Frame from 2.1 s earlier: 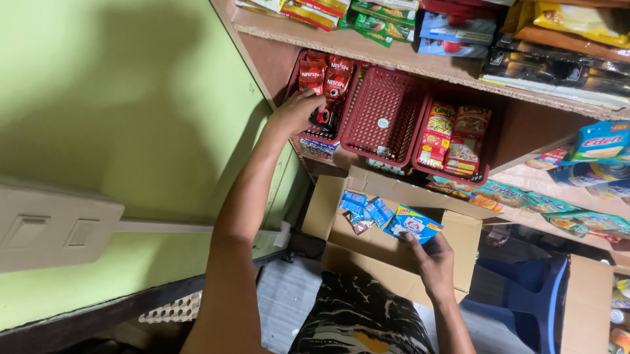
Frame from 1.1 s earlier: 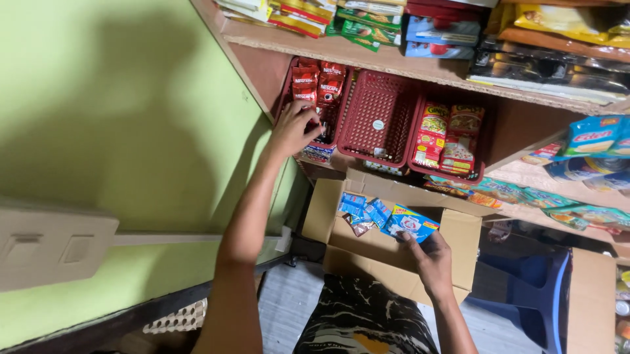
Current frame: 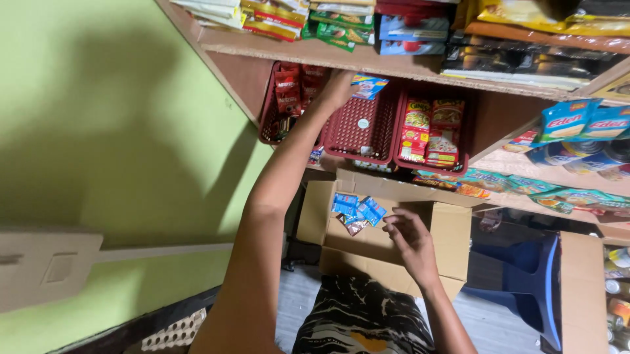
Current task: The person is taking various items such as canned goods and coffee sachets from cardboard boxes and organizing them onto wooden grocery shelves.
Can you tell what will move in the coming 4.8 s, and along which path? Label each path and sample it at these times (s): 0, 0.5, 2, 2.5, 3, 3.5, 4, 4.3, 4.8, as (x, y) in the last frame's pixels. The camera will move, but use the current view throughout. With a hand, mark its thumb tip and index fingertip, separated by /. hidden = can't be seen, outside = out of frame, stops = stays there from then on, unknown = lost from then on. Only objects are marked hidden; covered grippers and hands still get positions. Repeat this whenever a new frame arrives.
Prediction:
blue Bear Brand milk sachet: (345, 204) (345, 204) (345, 204) (345, 204) (345, 204) (344, 201) (379, 213) (396, 225) (401, 233)
left hand: (361, 87)/(361, 65) (345, 93)/(346, 69) (339, 113)/(326, 106) (353, 200)/(350, 201) (360, 221)/(348, 206) (349, 212)/(342, 207) (360, 235)/(363, 228) (378, 254)/(382, 251) (374, 226)/(374, 217)
right hand: (390, 228)/(393, 211) (389, 229)/(392, 214) (382, 237)/(382, 223) (381, 248)/(381, 236) (383, 248)/(382, 236) (385, 248)/(384, 238) (382, 234)/(385, 218) (405, 230)/(394, 222) (399, 239)/(396, 232)

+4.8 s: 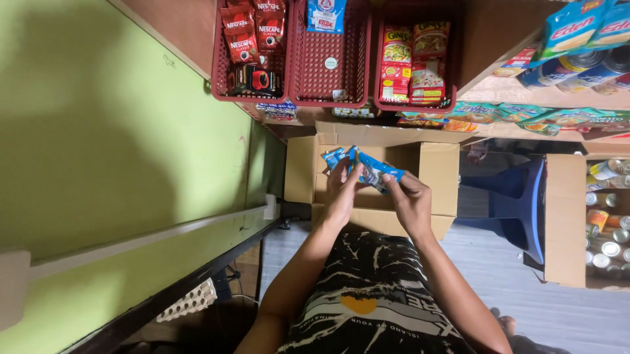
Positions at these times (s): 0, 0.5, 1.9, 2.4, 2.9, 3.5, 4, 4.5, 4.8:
blue Bear Brand milk sachet: (374, 170) (338, 186) (325, 18) (330, 14) outside hidden hidden hidden hidden
left hand: (360, 168)/(360, 159) (370, 182)/(356, 155) (302, 25)/outside (317, 25)/(342, 6) (333, 36)/outside (343, 191)/(342, 190) (338, 206)/(335, 202) (347, 183)/(341, 172) (352, 165)/(342, 159)
right hand: (387, 177)/(383, 171) (391, 170)/(390, 181) (391, 173)/(386, 165) (387, 173)/(382, 163) (386, 175)/(381, 168) (372, 200)/(368, 189) (356, 198)/(352, 204) (360, 200)/(358, 197) (373, 205)/(372, 201)

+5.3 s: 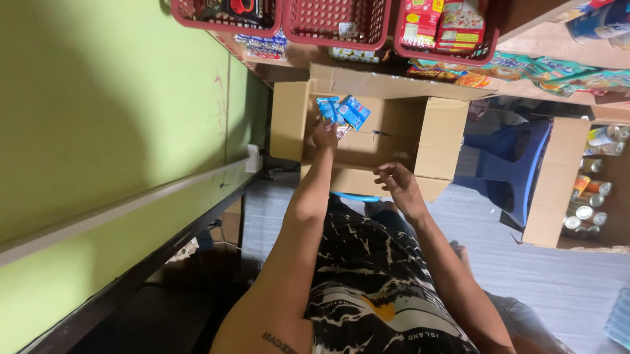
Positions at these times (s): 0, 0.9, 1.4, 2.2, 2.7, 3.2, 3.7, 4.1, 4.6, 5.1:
blue Bear Brand milk sachet: (330, 110) (383, 168) (376, 176) (371, 167) (321, 32) outside outside outside outside outside
left hand: (338, 121)/(334, 118) (362, 185)/(346, 164) (358, 168)/(362, 154) (358, 170)/(349, 147) (307, 40)/(301, 13) outside outside outside (353, 112)/(335, 118) (339, 141)/(336, 131)
right hand: (382, 174)/(380, 169) (398, 146)/(383, 138) (372, 184)/(375, 159) (391, 162)/(391, 163) (391, 160)/(385, 154) (387, 166)/(382, 160) (384, 168)/(378, 161) (381, 167)/(375, 162) (385, 163)/(381, 157) (379, 167)/(377, 163)

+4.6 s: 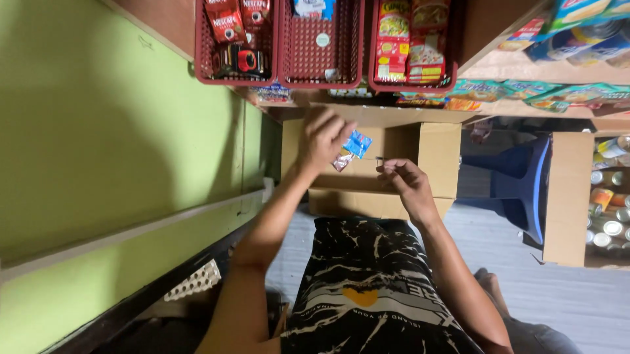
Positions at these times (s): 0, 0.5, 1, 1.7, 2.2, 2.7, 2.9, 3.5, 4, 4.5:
blue Bear Brand milk sachet: (357, 145) (357, 145) (354, 124) (366, 120) (361, 182) (349, 192) (342, 185) (309, 42) (302, 14) (315, 21)
left hand: (354, 126)/(340, 132) (351, 158)/(347, 149) (353, 146)/(350, 136) (351, 144)/(350, 142) (346, 177)/(351, 180) (356, 186)/(344, 156) (354, 176)/(353, 152) (311, 48)/(302, 25) (289, 14)/outside (286, 32)/outside
right hand: (388, 171)/(385, 166) (384, 177)/(382, 174) (392, 183)/(389, 179) (401, 182)/(394, 182) (384, 164)/(373, 160) (368, 174)/(365, 168) (366, 165)/(363, 158) (387, 156)/(393, 137) (381, 162)/(385, 143) (380, 164)/(381, 146)

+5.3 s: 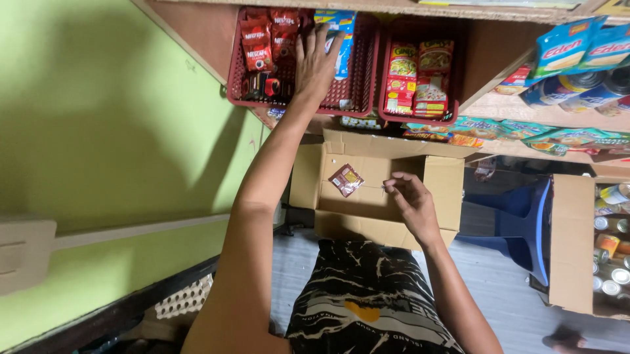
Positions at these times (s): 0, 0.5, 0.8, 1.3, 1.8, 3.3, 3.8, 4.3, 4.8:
brown Energen sachet: (345, 180) (345, 180) (345, 180) (345, 180) (356, 162) (365, 193) (367, 188) (361, 189) (336, 93)
left hand: (320, 58)/(340, 30) (357, 122)/(346, 124) (358, 166)/(352, 153) (356, 172)/(350, 168) (355, 166)/(335, 156) (346, 201)/(348, 201) (359, 198)/(348, 170) (344, 185)/(343, 180) (315, 91)/(311, 72)
right hand: (392, 192)/(393, 176) (395, 196)/(393, 183) (396, 200)/(396, 191) (395, 208)/(395, 200) (392, 206)/(392, 198) (383, 198)/(375, 189) (382, 198)/(382, 188) (378, 195)/(378, 185) (387, 193)/(387, 182)

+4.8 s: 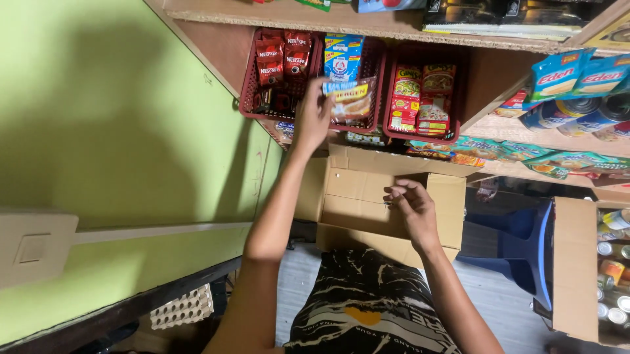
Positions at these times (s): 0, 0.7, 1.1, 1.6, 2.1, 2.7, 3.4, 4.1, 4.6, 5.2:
brown Energen sachet: (350, 99) (351, 108) (346, 118) stops
left hand: (331, 97)/(329, 81) (358, 103)/(347, 112) (380, 152)/(377, 147) (421, 229)/(418, 227) (520, 277)/(534, 270) (534, 273)/(532, 256) outside outside/(628, 150) outside outside
right hand: (396, 192)/(396, 182) (398, 196)/(396, 187) (408, 206)/(407, 199) (447, 238)/(451, 229) (546, 295)/(554, 286) (567, 305)/(569, 290) (592, 277)/(595, 263) (610, 270)/(610, 259) (623, 268)/(621, 259) (616, 268)/(615, 257)

